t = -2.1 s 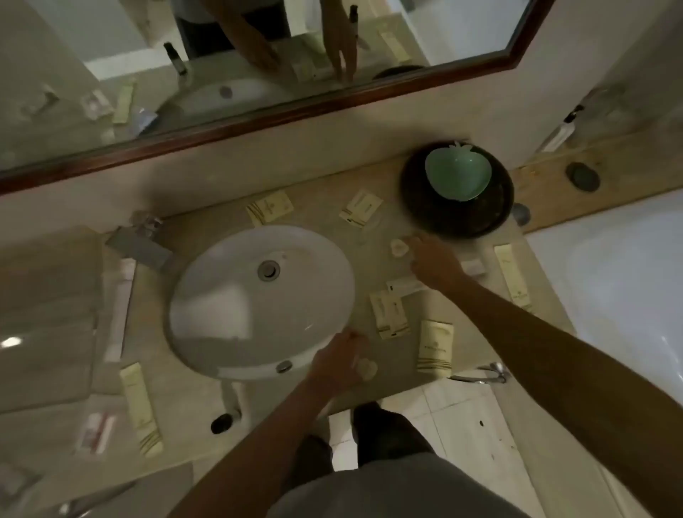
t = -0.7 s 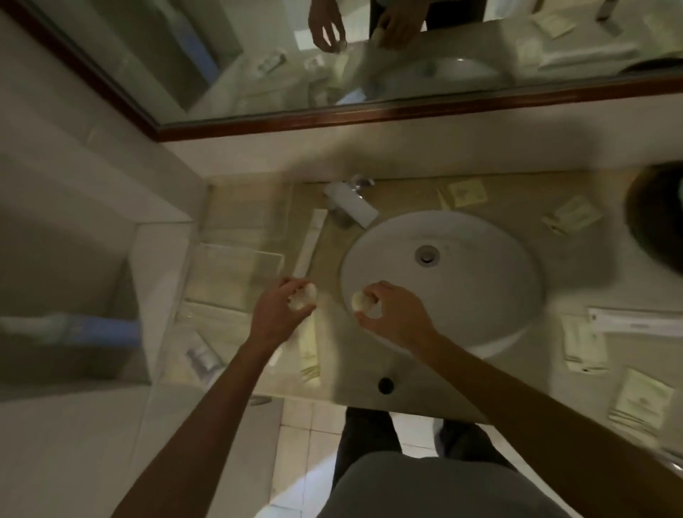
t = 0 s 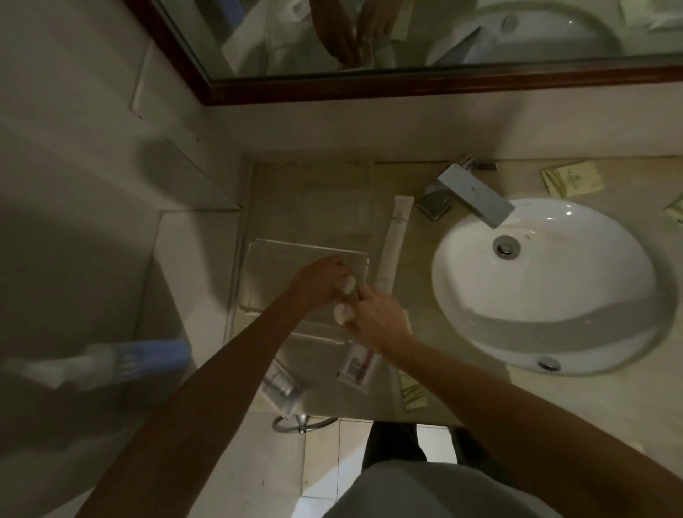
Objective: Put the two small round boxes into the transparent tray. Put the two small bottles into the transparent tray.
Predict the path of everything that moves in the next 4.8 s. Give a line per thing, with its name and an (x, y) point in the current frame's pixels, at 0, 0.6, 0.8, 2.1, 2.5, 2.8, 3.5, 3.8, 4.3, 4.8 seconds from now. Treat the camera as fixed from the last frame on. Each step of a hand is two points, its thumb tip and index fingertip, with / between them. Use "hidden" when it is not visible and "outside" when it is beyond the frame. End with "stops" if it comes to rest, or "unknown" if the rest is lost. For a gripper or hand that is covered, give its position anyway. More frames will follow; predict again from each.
small dark bottle with white label: hidden hidden hidden outside outside outside (574, 334) (475, 331) (450, 368) (409, 321)
left hand: (343, 290)/(350, 274) (347, 290)/(350, 282) (345, 291)/(350, 283) (579, 312)/(568, 278) outside outside (550, 349)/(546, 313) (478, 343)/(470, 313) (455, 369)/(449, 351) (414, 333)/(404, 317)
right hand: (345, 322)/(344, 295) (349, 308)/(362, 300) (355, 297)/(364, 308) (615, 315)/(630, 297) outside outside (577, 340)/(581, 329) (479, 345)/(484, 337) (495, 361)/(489, 331) (497, 351)/(489, 334)

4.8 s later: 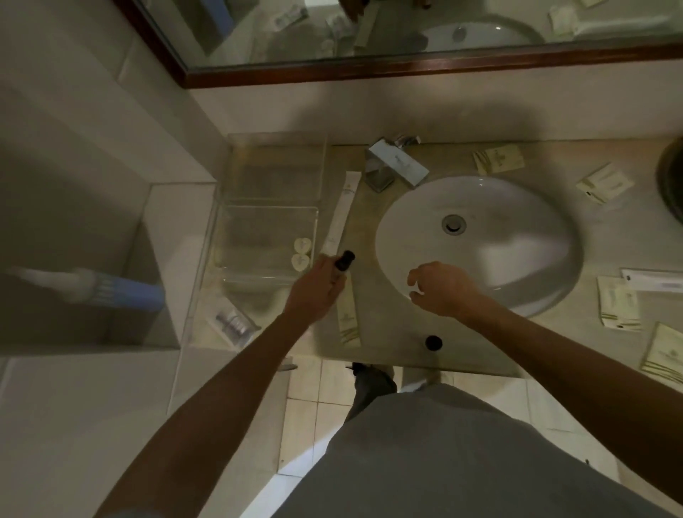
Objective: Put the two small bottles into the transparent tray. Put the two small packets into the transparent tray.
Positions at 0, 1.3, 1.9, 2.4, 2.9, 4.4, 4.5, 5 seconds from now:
small dark bottle with white label: (340, 266) (298, 234) stops
small dark bottle with white label: (433, 343) (435, 346) (301, 226) (303, 223) (294, 221) stops
clear packet with razor: (232, 323) (232, 323) (232, 323) (232, 323) (232, 323) (261, 315) (262, 317) (225, 266)
left hand: (343, 275)/(338, 264) (433, 359)/(446, 330) (288, 234)/(289, 222) (286, 231)/(295, 218) (231, 265)/(228, 266) (272, 342)/(254, 318) (268, 342)/(255, 319) (240, 285)/(239, 259)
right hand: (411, 291)/(409, 280) (434, 259)/(435, 254) (425, 284)/(427, 278) (409, 295)/(410, 288) (370, 288)/(370, 281) (317, 292)/(322, 275) (313, 289)/(318, 267) (300, 277)/(308, 255)

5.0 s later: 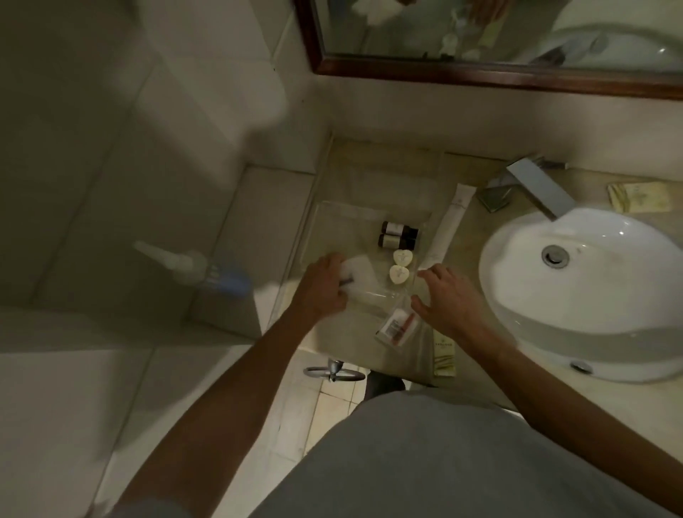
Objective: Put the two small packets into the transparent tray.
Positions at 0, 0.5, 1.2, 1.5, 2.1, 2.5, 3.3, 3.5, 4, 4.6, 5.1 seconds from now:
clear packet with razor: (352, 278) (357, 229) stops
small white packet with red stripe: (398, 326) (398, 326) (406, 324) (404, 322) (361, 227) (352, 226) stops
long yellow paper package: (444, 350) (444, 350) (444, 350) (444, 350) (444, 350) (444, 350) (444, 350) (444, 330) (421, 296) (358, 267) (351, 265)
left hand: (340, 291)/(340, 263) (342, 250)/(351, 218) (409, 329)/(399, 314) (414, 336)/(389, 307) (348, 237)/(353, 229) (347, 246)/(354, 238) (455, 322)/(427, 315) (457, 330)/(434, 319) (418, 302)/(423, 296) (344, 262)/(357, 254) (440, 278)/(452, 261)
right hand: (411, 296)/(418, 273) (421, 306)/(429, 290) (440, 302)/(444, 288) (444, 307)/(447, 294) (448, 316)/(448, 301) (451, 316)/(452, 302) (467, 316)/(467, 306) (471, 317)/(472, 305) (486, 319)/(486, 307) (450, 311)/(449, 294) (495, 306)/(504, 288)

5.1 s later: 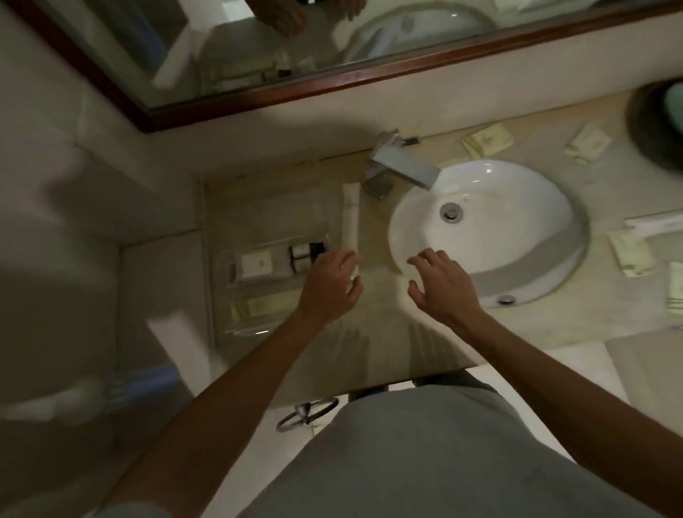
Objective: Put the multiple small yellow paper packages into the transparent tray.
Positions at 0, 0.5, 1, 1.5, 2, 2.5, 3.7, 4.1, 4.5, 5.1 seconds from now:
long yellow paper package: hidden outside outside outside outside (562, 210) (273, 289) (281, 285) (267, 289) (267, 289)
left hand: (355, 281)/(359, 261) (519, 259)/(526, 234) (612, 240)/(619, 217) (606, 240)/(616, 217) (598, 242)/(608, 221) (566, 247)/(545, 219) (260, 307)/(263, 281) (266, 294)/(264, 281) (402, 273)/(399, 258) (574, 247)/(564, 229)
right hand: (412, 285)/(412, 265) (585, 262)/(587, 243) outside outside outside (558, 219)/(560, 235) (423, 296)/(430, 288) (431, 294)/(436, 283) (490, 266)/(492, 257) (622, 252)/(619, 245)

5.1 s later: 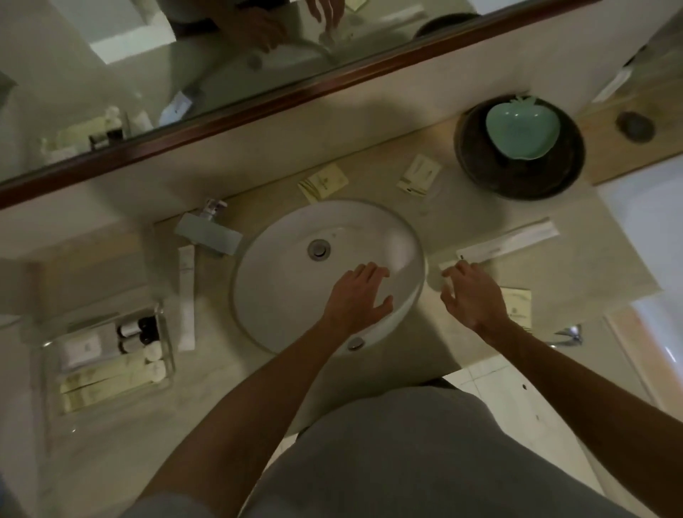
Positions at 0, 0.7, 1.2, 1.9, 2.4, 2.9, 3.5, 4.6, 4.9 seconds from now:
small yellow paper package: (446, 270) (446, 270) (464, 288) (473, 289) (467, 296) (472, 296) (472, 296) (471, 296) (463, 302)
small yellow paper package: (518, 308) (518, 308) (518, 308) (518, 308) (518, 308) (518, 313) (457, 297) (466, 295) (461, 302)
left hand: (390, 296)/(383, 275) (470, 298)/(452, 268) (461, 288)/(445, 266) (479, 291)/(453, 281) (459, 304)/(431, 295) (515, 314)/(507, 284) (454, 301)/(454, 279) (452, 323)/(447, 282) (443, 326)/(441, 294)
right hand: (447, 288)/(448, 279) (514, 297)/(516, 289) (478, 303)/(482, 307) (503, 307)/(503, 312) (515, 305)/(515, 309) (538, 300)/(535, 296) (536, 307)/(532, 304) (502, 305)/(508, 299) (493, 307)/(498, 298)

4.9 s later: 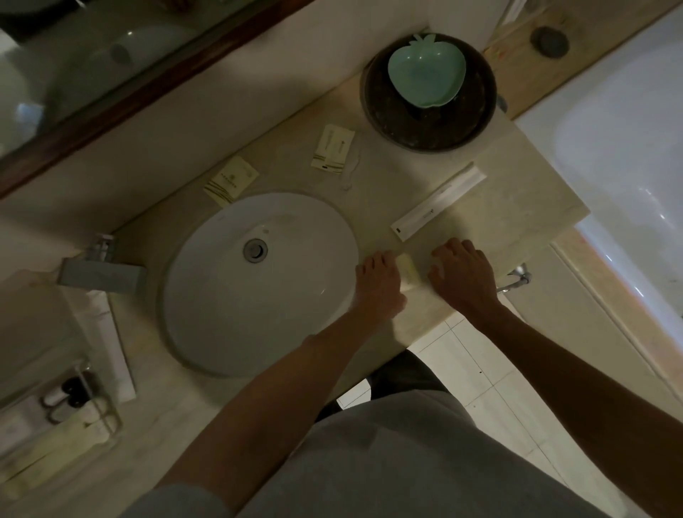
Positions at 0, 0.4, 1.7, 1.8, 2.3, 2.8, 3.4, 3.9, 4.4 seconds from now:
small yellow paper package: (403, 274) (254, 312) (16, 478) (16, 478) (16, 478) hidden hidden hidden hidden
small yellow paper package: (406, 271) (253, 309) (15, 475) (15, 475) (15, 475) hidden hidden hidden hidden
small yellow paper package: (333, 147) (333, 147) (333, 147) (333, 147) (333, 147) (333, 147) (340, 157) (337, 160) (277, 147)
left hand: (392, 302)/(384, 269) (264, 334)/(239, 298) (66, 429)/(54, 401) (119, 377)/(109, 355) (242, 189)/(213, 162) (307, 153)/(285, 133) (342, 178)/(329, 151) (343, 184)/(324, 151) (259, 140)/(264, 137)
right hand: (436, 270)/(440, 259) (322, 287)/(323, 275) (173, 335)/(171, 318) (199, 306)/(201, 291) (323, 218)/(325, 208) (359, 218)/(357, 207) (373, 219)/(372, 209) (376, 225)/(374, 214) (372, 230)/(370, 219)

